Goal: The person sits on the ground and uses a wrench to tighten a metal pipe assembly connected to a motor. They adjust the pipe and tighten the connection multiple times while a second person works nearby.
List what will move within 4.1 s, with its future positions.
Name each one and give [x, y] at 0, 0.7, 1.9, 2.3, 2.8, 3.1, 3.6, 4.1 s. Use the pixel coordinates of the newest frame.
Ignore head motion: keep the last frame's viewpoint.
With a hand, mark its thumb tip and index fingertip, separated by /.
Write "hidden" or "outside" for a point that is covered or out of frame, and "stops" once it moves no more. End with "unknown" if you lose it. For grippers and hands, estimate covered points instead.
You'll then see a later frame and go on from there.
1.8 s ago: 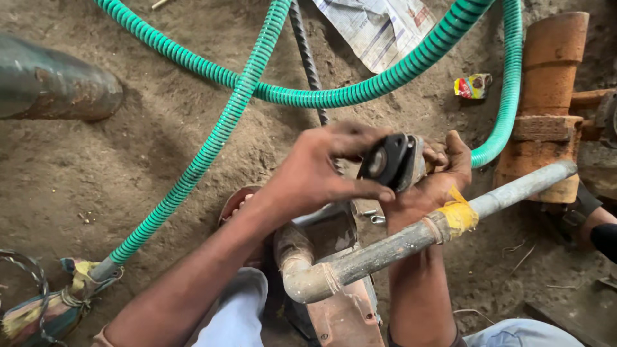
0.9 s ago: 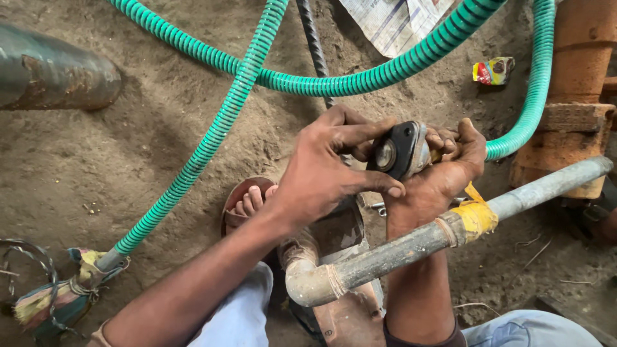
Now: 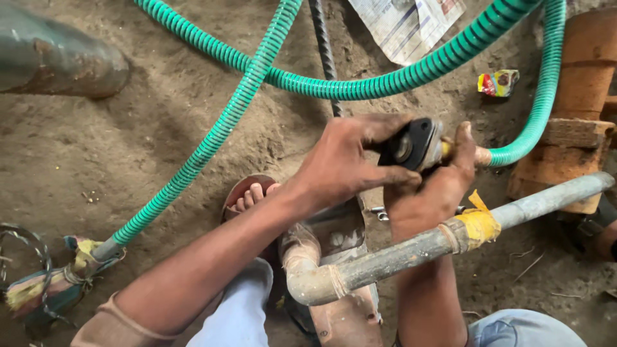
black rubber flange gasket: [409, 146] [412, 149] [372, 174] [350, 165] [341, 162] [352, 181] [352, 163] [338, 154]
green ribbed hose with metal flange fitting: [506, 154] [493, 140] [436, 136] [409, 127] [388, 125] [396, 137] [415, 148] [425, 162]
left hand: [407, 173]/[407, 103] [385, 170]/[400, 111] [349, 155]/[353, 162] [332, 142]/[333, 153] [323, 137]/[326, 149] [340, 155]/[336, 162] [337, 189]/[351, 129] [331, 181]/[324, 149]
right hand: [483, 106]/[443, 107] [414, 165]/[416, 141] [381, 175]/[391, 131] [321, 194]/[366, 147] [370, 173]/[366, 141] [370, 196]/[366, 155] [334, 187]/[363, 144] [335, 181]/[349, 152]

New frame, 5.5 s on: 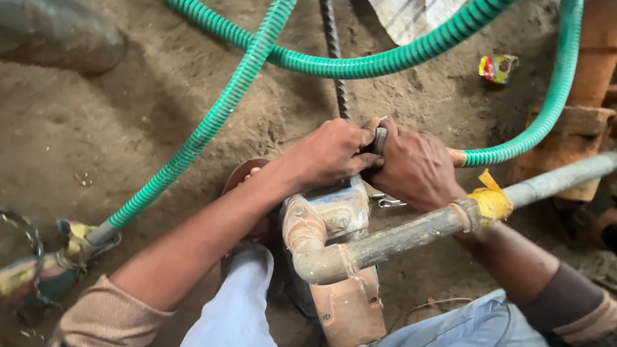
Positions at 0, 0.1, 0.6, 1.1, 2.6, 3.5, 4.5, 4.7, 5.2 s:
black rubber flange gasket: [371, 144] [384, 143] [451, 150] [454, 188] hidden hidden hidden hidden hidden
green ribbed hose with metal flange fitting: [482, 156] [503, 153] [565, 154] outside [568, 164] [577, 182] [524, 157] [523, 156] [532, 158]
left hand: [380, 163]/[369, 148] [398, 154]/[383, 144] [474, 146]/[461, 142] [473, 174]/[467, 171] [468, 198]/[456, 196] [477, 216]/[458, 194] [453, 196]/[439, 188] [453, 193]/[437, 185] [457, 189]/[436, 174]
right hand: [364, 164]/[385, 132] [378, 169]/[397, 129] [538, 162]/[547, 165] [604, 144]/[573, 169] [551, 149]/[529, 164] [551, 164]/[522, 172] [444, 207]/[438, 195] [455, 218]/[451, 202] [444, 209]/[444, 191]

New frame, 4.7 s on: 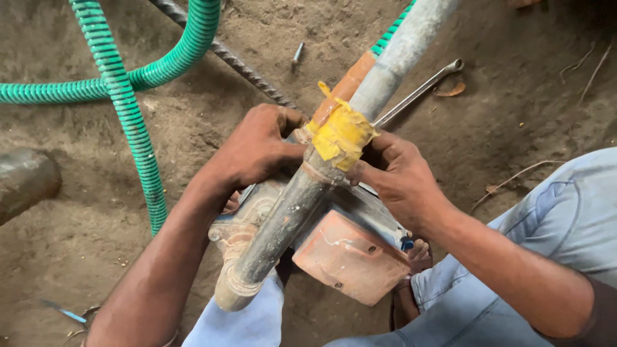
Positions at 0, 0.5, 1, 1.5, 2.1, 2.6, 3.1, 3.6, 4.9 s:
black rubber flange gasket: hidden hidden hidden hidden [262, 170] [278, 163] [277, 165] hidden hidden
green ribbed hose with metal flange fitting: [383, 43] [385, 44] [439, 46] [428, 51] [417, 53] [396, 88] [386, 97] hidden [406, 82]
left hand: [315, 150]/[312, 140] [312, 146]/[299, 133] [341, 143]/[321, 130] [330, 147]/[309, 137] [286, 185]/[292, 115] [283, 175]/[297, 143] [274, 183]/[281, 133] [285, 176]/[292, 142] [302, 160]/[294, 157]
right hand: [346, 167]/[338, 150] [326, 168]/[322, 144] [347, 190]/[353, 158] [330, 199]/[350, 167] [327, 200]/[340, 163] [320, 199]/[327, 162] [317, 194]/[316, 166] [339, 169]/[335, 166] [324, 178]/[333, 154]

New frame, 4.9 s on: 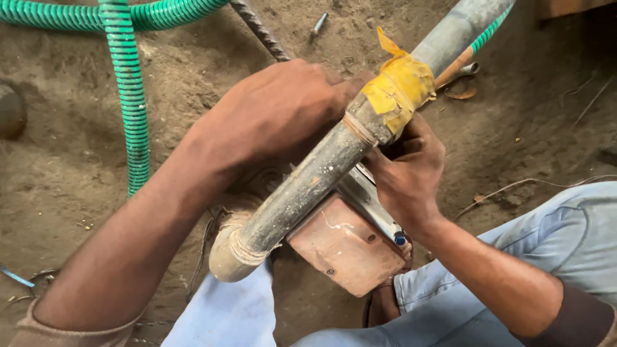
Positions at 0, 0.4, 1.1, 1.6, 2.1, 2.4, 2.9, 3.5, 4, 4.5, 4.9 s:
black rubber flange gasket: hidden [356, 101] hidden hidden hidden hidden hidden hidden [288, 126] [290, 115] [292, 115]
green ribbed hose with metal flange fitting: [487, 35] [417, 54] [482, 41] [457, 44] [437, 52] [436, 50] [440, 43] [378, 42] outside outside outside
left hand: [341, 115]/[330, 112] [340, 103]/[324, 105] [349, 112]/[329, 107] [336, 122]/[293, 107] [304, 124]/[302, 112] [299, 122]/[314, 114] [283, 127]/[310, 118] [301, 122]/[310, 118] [297, 107]/[304, 110] [292, 95]/[304, 106] [295, 95]/[308, 110]
right hand: [358, 144]/[370, 118] [355, 137]/[358, 127] [364, 151]/[361, 134] [348, 155]/[340, 143] [338, 160]/[330, 150] [347, 151]/[337, 147] [331, 147]/[313, 136] [330, 145]/[315, 129] [334, 135]/[310, 114] [337, 130]/[320, 122] [338, 134]/[323, 131]

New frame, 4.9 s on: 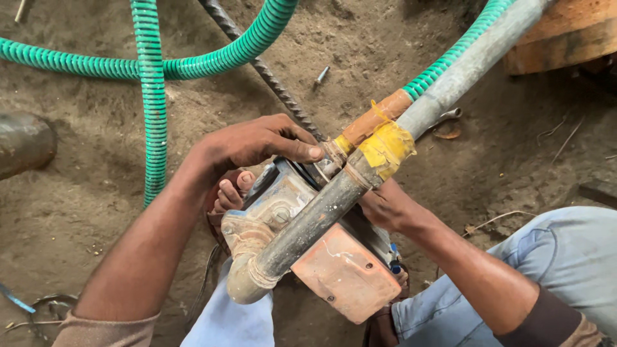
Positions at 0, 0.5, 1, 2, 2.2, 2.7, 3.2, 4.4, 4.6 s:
black rubber flange gasket: [313, 172] [317, 168] [301, 158] [236, 151] [246, 150] [263, 155] [259, 163] [270, 157] [270, 154]
green ribbed hose with metal flange fitting: [424, 81] [429, 73] [409, 61] [294, 101] [320, 42] [330, 55] [322, 71] [349, 87] [348, 81]
small steel bolt: [322, 75] [322, 75] [322, 75] [315, 67] [339, 92] [335, 110] [338, 116] [344, 118] [338, 121]
left hand: [318, 159]/[324, 165] [315, 150]/[319, 161] [300, 138]/[292, 157] [228, 184]/[243, 162] [250, 183]/[240, 165] [227, 159]/[261, 163] [261, 200]/[260, 186] [285, 181]/[265, 171] [285, 177]/[265, 171]
right hand: [346, 181]/[333, 178] [344, 182]/[340, 180] [333, 167]/[332, 171] [298, 82]/[293, 62] [299, 119]/[298, 109] [296, 121]/[290, 113] [299, 138]/[297, 125] [302, 146]/[306, 131] [290, 140]/[309, 138]

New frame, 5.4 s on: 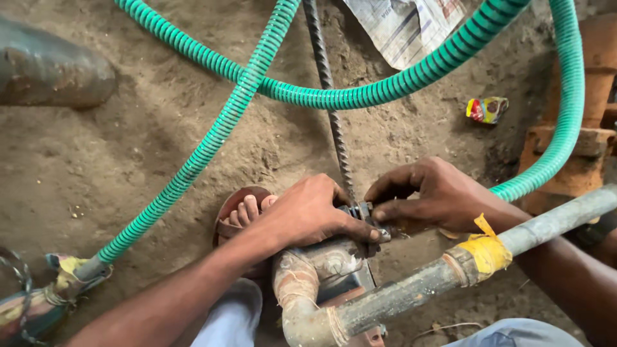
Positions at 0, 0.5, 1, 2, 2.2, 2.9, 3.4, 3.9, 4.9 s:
black rubber flange gasket: [359, 216] [364, 230] [374, 212] [374, 210] [366, 209] [364, 218] [359, 223] [350, 222] [328, 213]
green ribbed hose with metal flange fitting: [509, 190] [504, 194] [506, 171] [495, 167] [489, 164] [474, 164] [497, 162] [489, 158] [466, 145]
small steel bolt: [369, 206] hidden hidden [374, 188] [368, 185] hidden hidden hidden [331, 187]
left hand: [371, 237]/[342, 224] [381, 197]/[347, 209] [377, 179]/[370, 191] [336, 171]/[361, 195] [325, 162]/[358, 189] [373, 197]/[355, 198] [353, 205]/[368, 204] [357, 197]/[348, 207] [312, 217]/[317, 193]
right hand: [376, 214]/[372, 204] [374, 210]/[371, 199] [385, 188]/[379, 181] [386, 193]/[378, 179] [371, 182]/[372, 174] [360, 177]/[359, 174] [386, 224]/[393, 194] [380, 218]/[384, 190] [338, 194]/[339, 183]

